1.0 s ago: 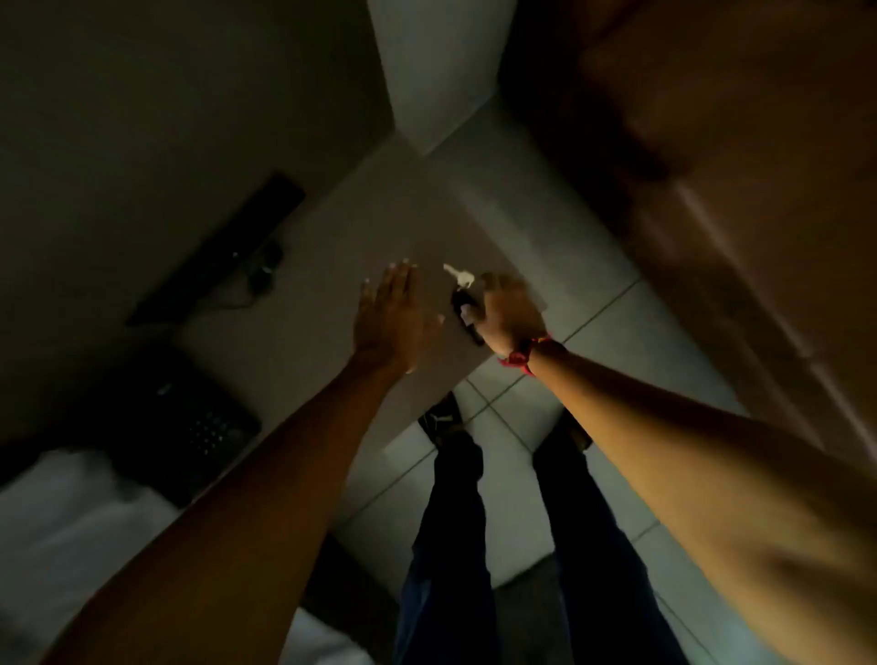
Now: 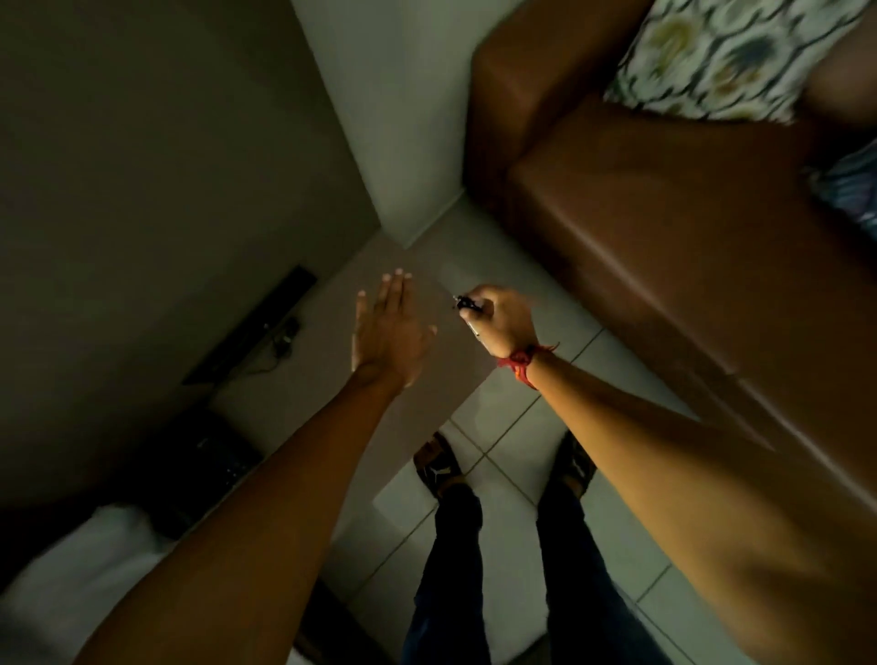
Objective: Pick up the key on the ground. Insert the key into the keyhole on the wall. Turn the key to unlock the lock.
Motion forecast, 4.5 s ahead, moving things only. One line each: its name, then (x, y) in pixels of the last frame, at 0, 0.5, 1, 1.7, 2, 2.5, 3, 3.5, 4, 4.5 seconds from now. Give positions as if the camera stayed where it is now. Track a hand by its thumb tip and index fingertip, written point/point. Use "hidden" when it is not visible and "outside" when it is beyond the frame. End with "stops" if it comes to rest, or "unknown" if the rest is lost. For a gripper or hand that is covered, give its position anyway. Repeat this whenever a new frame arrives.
bunch of keys with black key tag: (467, 306) outside hidden hidden hidden hidden hidden hidden hidden hidden
left hand: (429, 322)/(402, 272) outside unknown
right hand: (464, 307)/(468, 308) outside unknown

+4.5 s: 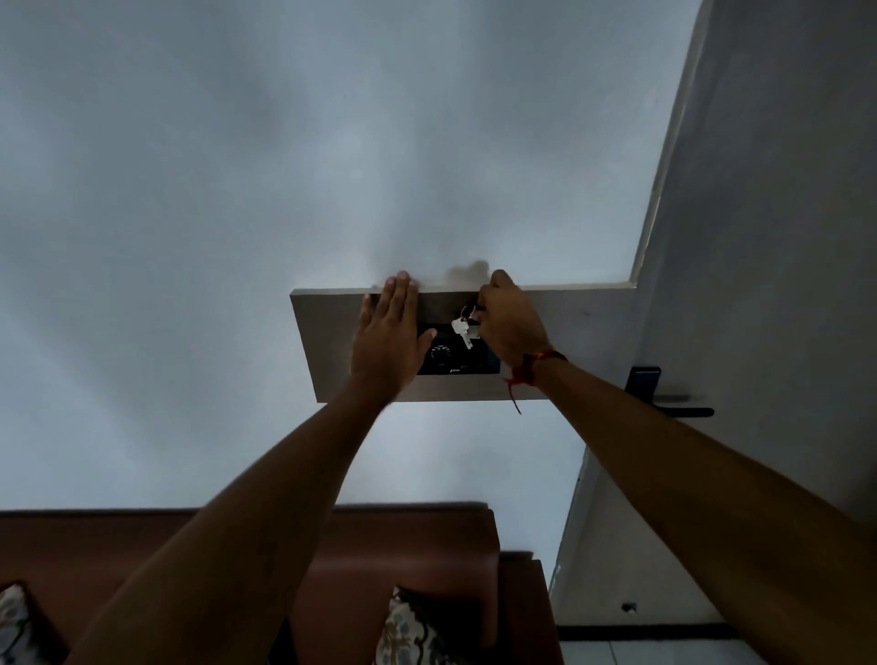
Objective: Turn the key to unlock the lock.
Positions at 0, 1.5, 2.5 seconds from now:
right hand: (486, 317)/(482, 314) (470, 325)/(478, 307) (481, 321)/(472, 309)

